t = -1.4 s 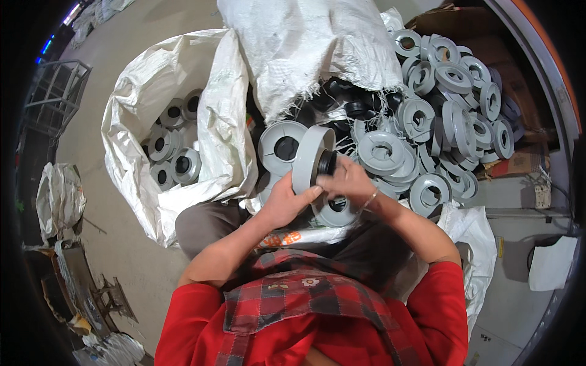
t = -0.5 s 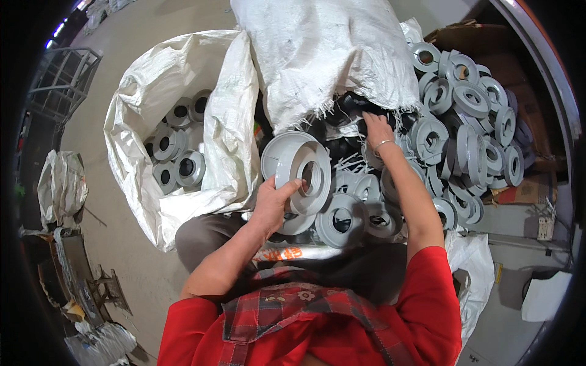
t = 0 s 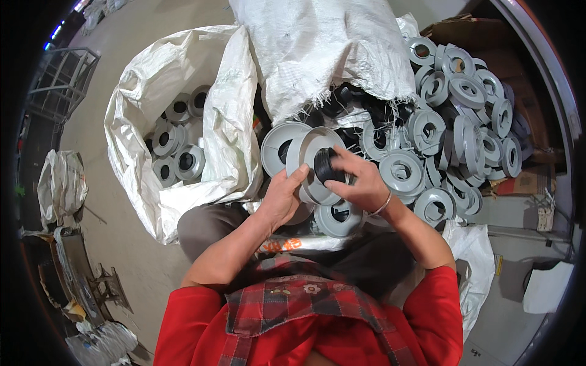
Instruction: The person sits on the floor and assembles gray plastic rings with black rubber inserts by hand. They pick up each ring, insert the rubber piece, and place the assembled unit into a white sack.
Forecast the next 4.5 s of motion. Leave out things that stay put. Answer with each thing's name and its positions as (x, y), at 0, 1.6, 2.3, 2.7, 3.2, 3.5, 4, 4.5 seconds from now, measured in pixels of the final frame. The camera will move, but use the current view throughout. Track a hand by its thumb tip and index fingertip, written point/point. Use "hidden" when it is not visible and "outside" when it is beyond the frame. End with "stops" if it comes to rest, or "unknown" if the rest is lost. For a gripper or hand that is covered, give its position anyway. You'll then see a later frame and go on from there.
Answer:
gray plastic ring: (316, 165) (292, 155) stops
gray plastic ring: (339, 215) (337, 190) (324, 174) (337, 189) (336, 193) (330, 186) (334, 173) (298, 174)
gray plastic ring: hidden hidden hidden hidden hidden hidden (369, 185) (366, 174)
black rubber insert: (328, 166) (288, 156) (288, 156) (288, 156) (288, 156) (288, 156) (288, 156) hidden
black rubber insert: hidden hidden (338, 174) (348, 201) (339, 205) (344, 195) (353, 182) (302, 178)
left hand: (303, 164)/(313, 162) (315, 189)/(320, 184) (314, 170)/(323, 167) (324, 182)/(332, 178) (322, 184)/(328, 182) (323, 186)/(325, 181) (328, 217)/(322, 177) (327, 175)/(333, 186)
right hand: (333, 187)/(332, 161) (355, 160)/(353, 162) (342, 184)/(348, 172) (352, 209)/(340, 182) (347, 211)/(332, 193) (335, 206)/(342, 173) (345, 188)/(339, 196) (374, 195)/(375, 177)

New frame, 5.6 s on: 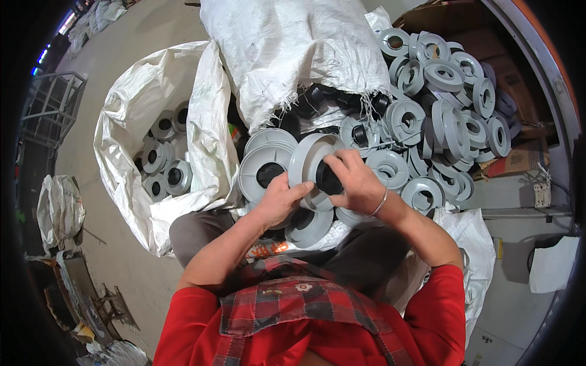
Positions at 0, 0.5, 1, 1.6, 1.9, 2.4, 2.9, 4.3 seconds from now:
gray plastic ring: (318, 171) (318, 171) (321, 183) (289, 203) (269, 222) stops
gray plastic ring: hidden hidden hidden (324, 176) (324, 176) (324, 176) (334, 164) (299, 176)
black rubber insert: (331, 177) (331, 176) (331, 190) (288, 200) (268, 225) stops
black rubber insert: hidden hidden hidden hidden hidden hidden (373, 136) (316, 182)
left hand: (310, 182)/(315, 171) (317, 203)/(314, 174) (314, 207)/(317, 194) (295, 244)/(292, 206) (304, 244)/(304, 214) (341, 196)/(341, 192) (329, 191)/(332, 178) (304, 202)/(298, 180)
right hand: (336, 191)/(328, 159) (329, 176)/(331, 171) (333, 207)/(329, 171) (335, 308)/(327, 274) outside (343, 135)/(346, 121) (378, 142)/(376, 136) (317, 184)/(319, 170)

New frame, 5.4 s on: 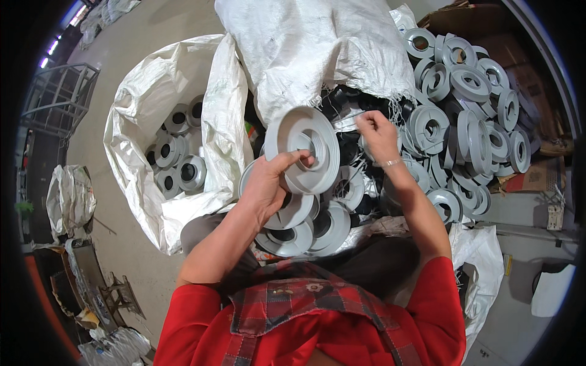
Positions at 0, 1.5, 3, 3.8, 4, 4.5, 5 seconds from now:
gray plastic ring: (304, 149) (325, 199) (272, 163) stops
gray plastic ring: (345, 188) hidden (343, 165) (337, 187) (342, 193) (321, 202) (314, 191)
black rubber insert: hidden (335, 205) (271, 162) stops
black rubber insert: hidden hidden (383, 104) (351, 192) (360, 201) (338, 207) (334, 191)
left hand: (298, 150)/(307, 150) (322, 179)/(328, 186) (349, 174)/(342, 167) (331, 182)/(341, 183) (337, 200)/(344, 192) (309, 197)/(321, 188) (319, 229)/(312, 189)
right hand: (354, 134)/(358, 125) (340, 218)/(330, 194) (377, 112)/(378, 110) (366, 206)/(350, 177) (361, 214)/(353, 179) (349, 219)/(328, 196) (336, 198)/(344, 173)

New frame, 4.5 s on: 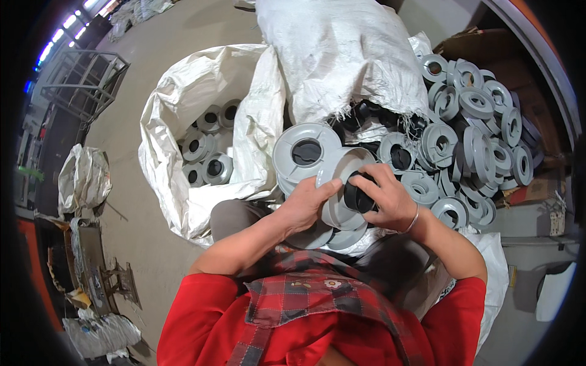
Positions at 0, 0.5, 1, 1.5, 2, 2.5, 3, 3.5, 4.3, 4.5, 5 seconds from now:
gray plastic ring: hidden hidden hidden hidden (315, 203) (335, 177) (220, 159) hidden hidden hidden hidden
gray plastic ring: (307, 231) (307, 231) (307, 231) (307, 231) (307, 231) (307, 231) (307, 231) (307, 222) (317, 188) (216, 146) hidden
gray plastic ring: hidden hidden hidden hidden (309, 183) (330, 161) (205, 109) hidden hidden hidden hidden
gray plastic ring: (307, 153) (307, 153) (307, 153) (307, 153) (301, 159) (319, 139) (188, 98) hidden hidden hidden hidden
gray plastic ring: (347, 187) (342, 176) (348, 183) (224, 130) (233, 154) (233, 154) hidden hidden hidden hidden hidden
gray ring with black insert: (346, 234) (346, 234) (346, 234) (346, 234) (346, 234) (346, 234) (346, 234) (341, 223) (381, 180) (301, 113) hidden
gray ring with black insert: hidden hidden hidden hidden hidden hidden (312, 193) (321, 194) (319, 149) (205, 104) hidden
black rubber insert: (305, 222) (305, 222) (305, 222) (305, 222) (305, 222) (305, 222) (305, 222) (307, 220) (242, 170) (213, 146) hidden
black rubber insert: (306, 152) (306, 152) (306, 152) (306, 152) (299, 158) (314, 138) (185, 97) hidden hidden hidden hidden
black rubber insert: (361, 192) (357, 181) (362, 189) (224, 130) (231, 154) (231, 154) hidden hidden hidden hidden hidden
left hand: (338, 179)/(347, 177) (345, 207)/(340, 176) (348, 231)/(339, 180) (286, 194)/(273, 135) (290, 212)/(294, 169) (314, 198)/(310, 156) (203, 170)/(178, 127) (310, 210)/(300, 182) (300, 189)/(284, 161) (188, 141)/(170, 120) (304, 185)/(306, 167)
right hand: (369, 206)/(353, 181) (361, 183)/(366, 167) (364, 190)/(352, 181) (355, 160)/(362, 159) (336, 157)/(324, 161) (370, 142)/(358, 140) (289, 105)/(300, 102) (347, 204)/(357, 206) (382, 168)/(397, 144) (293, 136)/(317, 93) (380, 169)/(393, 154)

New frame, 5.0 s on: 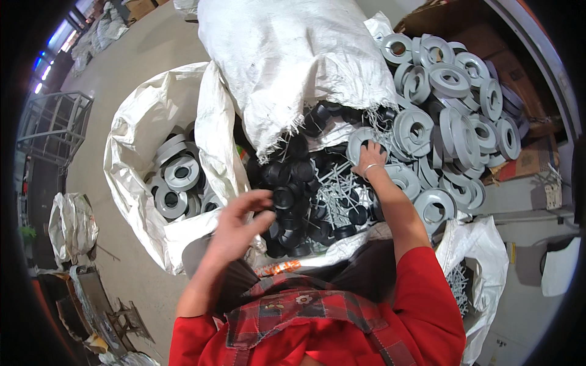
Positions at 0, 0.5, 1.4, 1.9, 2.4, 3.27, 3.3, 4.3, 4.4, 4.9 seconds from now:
gray plastic ring: (367, 147) (327, 209) (299, 202) (307, 212) (282, 190) (194, 152) stops
gray plastic ring: (400, 181) (400, 181) (400, 181) (400, 181) (400, 181) (287, 197) (286, 197) (310, 214) (310, 211) (300, 204)
black rubber insert: hidden hidden (312, 193) (320, 209) (298, 193) (195, 152) stops
black rubber insert: hidden hidden hidden hidden hidden (327, 112) (326, 111) (319, 225) (320, 223) (315, 212)
left hand: (265, 216)/(265, 195) (315, 218)/(315, 172) (287, 206)/(295, 200) (289, 216)/(303, 214) (291, 226)/(279, 207) (292, 200)/(285, 196) (291, 199)/(284, 196) (297, 221)/(304, 220) (297, 219)/(307, 217) (302, 234)/(301, 219)
right hand: (354, 168)/(366, 150) (348, 235)/(338, 214) (309, 211)/(315, 183) (324, 239)/(308, 201) (319, 212)/(324, 226) (327, 118)/(331, 103) (328, 120)/(332, 106) (334, 238)/(309, 208) (336, 238)/(309, 212) (314, 219)/(317, 214)

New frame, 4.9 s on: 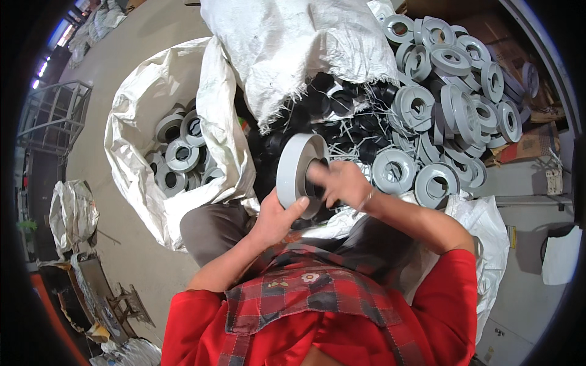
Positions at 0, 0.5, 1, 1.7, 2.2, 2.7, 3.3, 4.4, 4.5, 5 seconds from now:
gray plastic ring: (301, 175) (161, 153) (161, 153) (161, 153) (161, 153) (161, 153) hidden hidden hidden hidden
gray plastic ring: (394, 171) (388, 175) (290, 165) (303, 171) (309, 185) (253, 150) (173, 153) stops
gray plastic ring: hidden hidden hidden (389, 170) (389, 170) (389, 170) (373, 163) (300, 171) (302, 176) (300, 165)
black rubber insert: hidden hidden (346, 102) (316, 170) (319, 189) (268, 152) hidden hidden hidden hidden
left hand: (304, 197)/(302, 184) (294, 202)/(287, 160) (301, 173)/(293, 172) (292, 172)/(301, 169) (295, 181)/(306, 181) (272, 184)/(256, 166) (304, 193)/(296, 175) (293, 180)/(299, 171) (293, 182)/(300, 174) (302, 203)/(293, 180)
right hand: (315, 183)/(319, 181) (392, 170)/(399, 155) (341, 118)/(344, 114) (321, 189)/(314, 150) (334, 199)/(311, 178) (335, 174)/(336, 168) (367, 156)/(367, 157) (327, 190)/(308, 154) (329, 195)/(308, 161) (328, 170)/(326, 183)

